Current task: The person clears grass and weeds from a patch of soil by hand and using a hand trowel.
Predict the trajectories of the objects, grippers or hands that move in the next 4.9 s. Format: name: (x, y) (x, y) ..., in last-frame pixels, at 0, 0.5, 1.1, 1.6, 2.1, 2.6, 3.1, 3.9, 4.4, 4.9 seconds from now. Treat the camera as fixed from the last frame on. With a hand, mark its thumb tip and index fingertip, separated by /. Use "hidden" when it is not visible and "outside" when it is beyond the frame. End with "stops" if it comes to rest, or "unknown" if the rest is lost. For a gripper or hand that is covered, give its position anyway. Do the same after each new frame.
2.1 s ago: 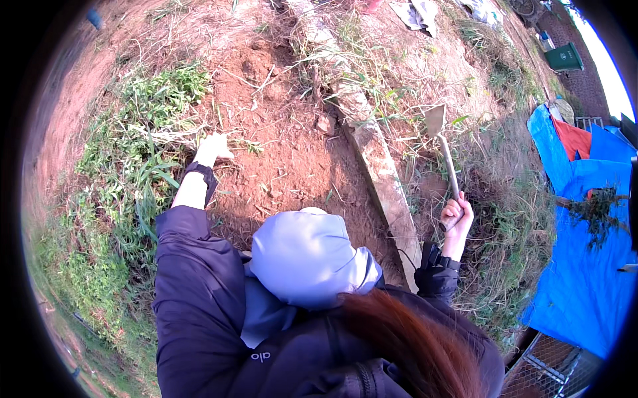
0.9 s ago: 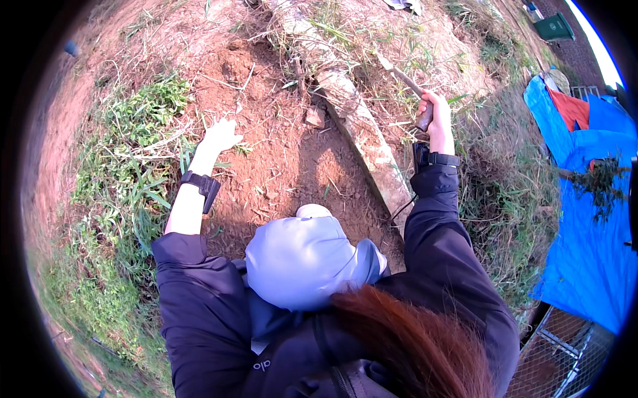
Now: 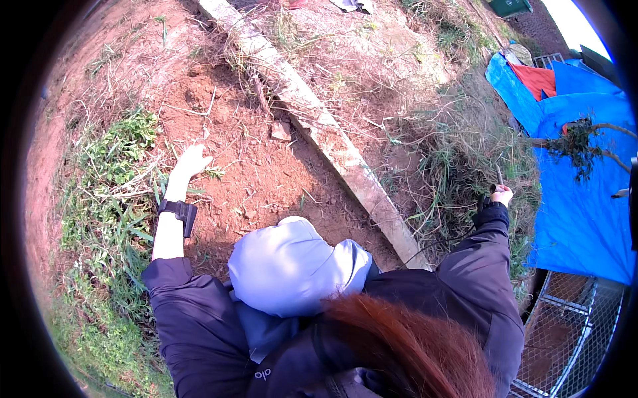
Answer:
metal hand trowel: (499, 175) (449, 92) (311, 56) (385, 94) (477, 155) (417, 102) (391, 112) (525, 178) (511, 165) (454, 93)
tangle of loose green grass: (469, 144) (444, 147) hidden hidden hidden hidden hidden hidden hidden hidden
tangle of dry grass stalks: hidden (259, 43) (268, 36) (359, 72) (399, 103) (374, 92) (364, 88) (500, 160) (476, 169) hidden
left hand: (211, 158)/(203, 149) (204, 158)/(196, 151) (198, 167)/(190, 161) (200, 161)/(192, 152) (210, 154)/(203, 146) (208, 158)/(201, 150) (196, 167)/(189, 159) (197, 161)/(190, 155) (209, 157)/(204, 152) (223, 155)/(216, 127)
right hand: (504, 183)/(503, 185) (469, 123)/(468, 117) (330, 64)/(328, 67) (405, 110)/(407, 115) (483, 165)/(483, 168) (439, 128)/(442, 126) (407, 126)/(406, 128) (525, 182)/(523, 185) (517, 164)/(516, 168) (472, 120)/(474, 115)

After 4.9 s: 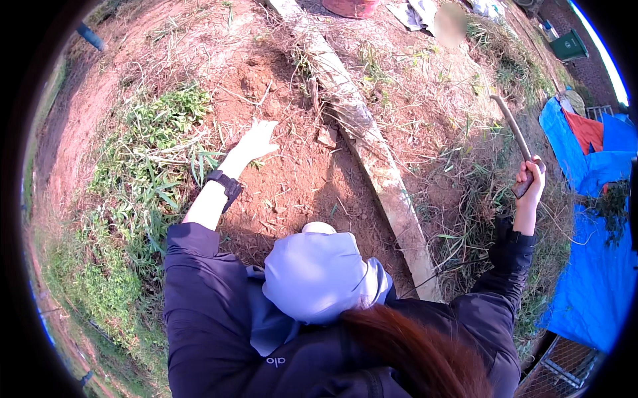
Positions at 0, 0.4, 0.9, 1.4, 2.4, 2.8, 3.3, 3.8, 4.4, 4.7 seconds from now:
metal hand trowel: (515, 129) (423, 167) (417, 166) (373, 157) (346, 142) (357, 144) (353, 135) (356, 134) (342, 128) (363, 149)
long dry branch with twigs: (349, 117) (349, 117) (338, 121) (335, 60) (270, 90) (242, 92) (240, 92) (265, 77) (255, 76) (254, 82)
left hand: (276, 148)/(274, 120) (324, 107)/(331, 85) (315, 111)/(319, 101) (315, 92)/(312, 77) (279, 90)/(282, 86) (269, 97)/(268, 95) (266, 96)/(269, 95) (289, 90)/(270, 91) (277, 91)/(263, 92) (273, 93)/(266, 100)
right hand: (529, 161)/(533, 157) (447, 203)/(455, 195) (441, 201)/(448, 192) (402, 198)/(406, 186) (370, 162)/(371, 153) (391, 167)/(389, 157) (383, 150)/(382, 144) (388, 151)/(386, 143) (367, 144)/(367, 137) (397, 171)/(395, 162)

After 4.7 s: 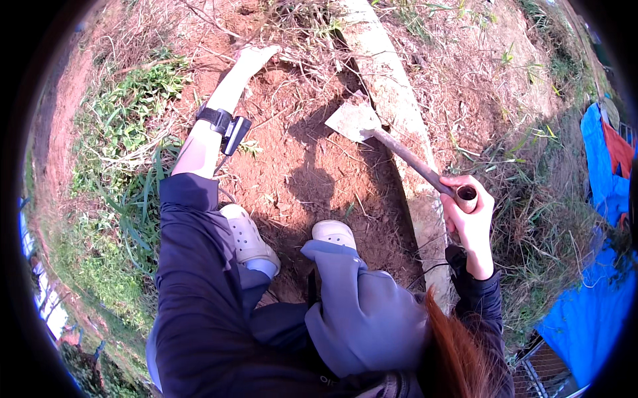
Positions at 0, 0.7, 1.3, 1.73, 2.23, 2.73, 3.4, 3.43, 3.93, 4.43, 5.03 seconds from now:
metal hand trowel: (403, 153) (373, 130) (375, 137) (376, 116) (367, 83) (360, 73) (350, 116) (368, 118) (358, 124) (376, 141) (387, 129)
long dry branch with twigs: (244, 41) (249, 93) (189, 107) (211, 45) (210, 41) (165, 73) hidden hidden hidden hidden hidden
clump of dry stems and weeds: (304, 25) (304, 25) (304, 25) (304, 25) (304, 25) (304, 25) outside outside (282, 7) (298, 14) (313, 1)
left hand: (280, 48)/(271, 57) (286, 97)/(285, 97) (238, 109)/(218, 126) (233, 49)/(212, 66) (227, 51)/(200, 65) (181, 75)/(159, 91) (314, 16)/(304, 21) (321, 17)/(308, 22) (283, 22)/(270, 27) (280, 34)/(271, 38) (301, 13)/(289, 7)
right hand: (444, 196)/(445, 184) (396, 166)/(399, 157) (410, 185)/(409, 174) (414, 157)/(411, 144) (391, 113)/(389, 103) (391, 99)/(387, 89) (373, 165)/(373, 153) (376, 165)/(377, 153) (382, 174)/(383, 160) (421, 195)/(421, 178) (433, 171)/(430, 159)

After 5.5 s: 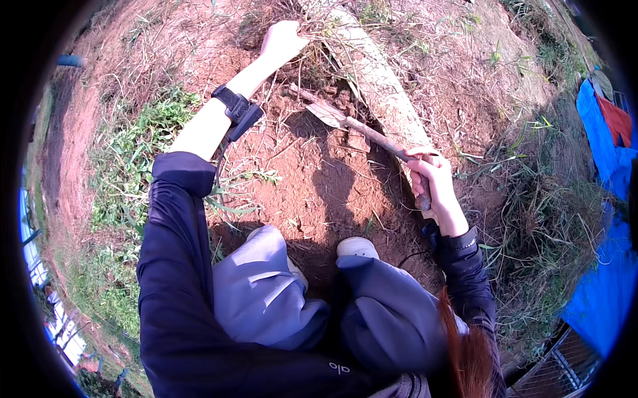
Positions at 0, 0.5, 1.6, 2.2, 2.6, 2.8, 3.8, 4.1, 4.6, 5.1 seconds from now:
metal hand trowel: (372, 135) (364, 121) (363, 109) (357, 133) (387, 153) (376, 130) (385, 137) (361, 128) (346, 120) (351, 123)
clump of dry stems and weeds: (317, 35) (329, 39) (300, 42) (317, 34) (296, 39) (309, 41) (297, 22) (217, 30) (256, 35) (292, 31)
left hand: (309, 38)/(295, 32) (300, 42)/(286, 40) (289, 51)/(268, 53) (315, 34)/(298, 32) (287, 43)/(275, 45) (307, 41)/(289, 43) (271, 14)/(259, 14) (203, 23)/(193, 23) (216, 35)/(207, 37) (302, 49)/(282, 43)
right hand: (414, 162)/(410, 153) (388, 154)/(386, 146) (387, 133)/(386, 126) (398, 163)/(397, 154) (431, 190)/(431, 177) (432, 162)/(430, 153) (412, 171)/(413, 159) (400, 160)/(399, 149) (370, 161)/(364, 147) (373, 162)/(370, 150)

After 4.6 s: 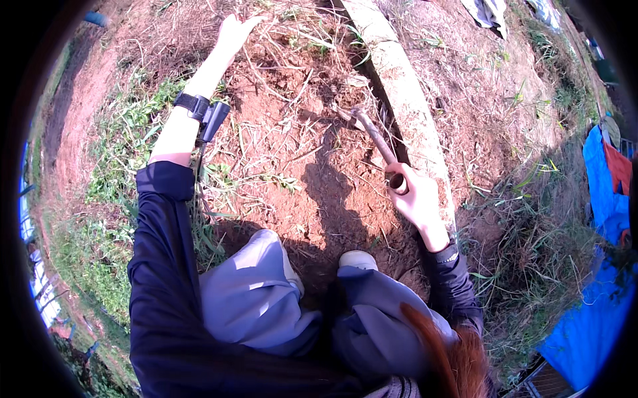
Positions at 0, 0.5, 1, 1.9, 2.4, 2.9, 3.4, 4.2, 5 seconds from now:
metal hand trowel: (376, 137) (379, 140) (381, 141) (391, 123) (385, 111) (350, 88) (358, 88) (391, 123) (426, 164)
clump of dry stems and weeds: (294, 30) (330, 34) (327, 35) (325, 37) (286, 30) (284, 17) (314, 26) (334, 38) outside
left hand: (254, 21)/(243, 20) (336, 55)/(317, 44) (329, 58)/(313, 55) (320, 59)/(300, 58) (282, 48)/(263, 52) (285, 8)/outside (315, 23)/(303, 18) (325, 56)/(317, 48) outside
right hand: (391, 182)/(389, 167) (394, 183)/(394, 171) (395, 184)/(396, 171) (407, 152)/(406, 142) (400, 140)/(399, 129) (371, 135)/(368, 122) (372, 125)/(371, 117) (410, 165)/(409, 152) (436, 208)/(437, 194)

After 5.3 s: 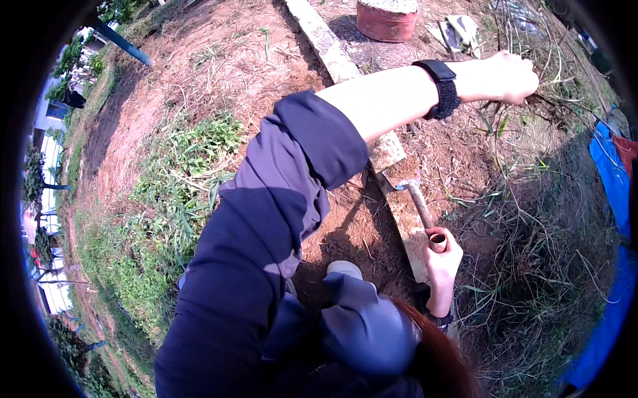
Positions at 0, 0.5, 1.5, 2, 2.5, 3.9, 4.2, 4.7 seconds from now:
metal hand trowel: (419, 204) (472, 241) (369, 87) (247, 188) (258, 237) (241, 260) (224, 249) (230, 254)
clump of dry stems and weeds: (528, 90) (521, 205) hidden hidden hidden hidden hidden hidden
left hand: (517, 98)/(513, 82) (447, 128)/(442, 114) (170, 313)/(161, 303) (139, 318)/(132, 308) (226, 248)/(229, 236) (191, 260)/(191, 258) (196, 258)/(196, 260) (201, 262)/(201, 262)
right hand: (427, 243)/(429, 233) (475, 279)/(481, 270) (393, 146)/(403, 139) (291, 192)/(286, 186) (294, 248)/(287, 244) (269, 274)/(263, 270) (245, 258)/(241, 253) (260, 267)/(256, 262)

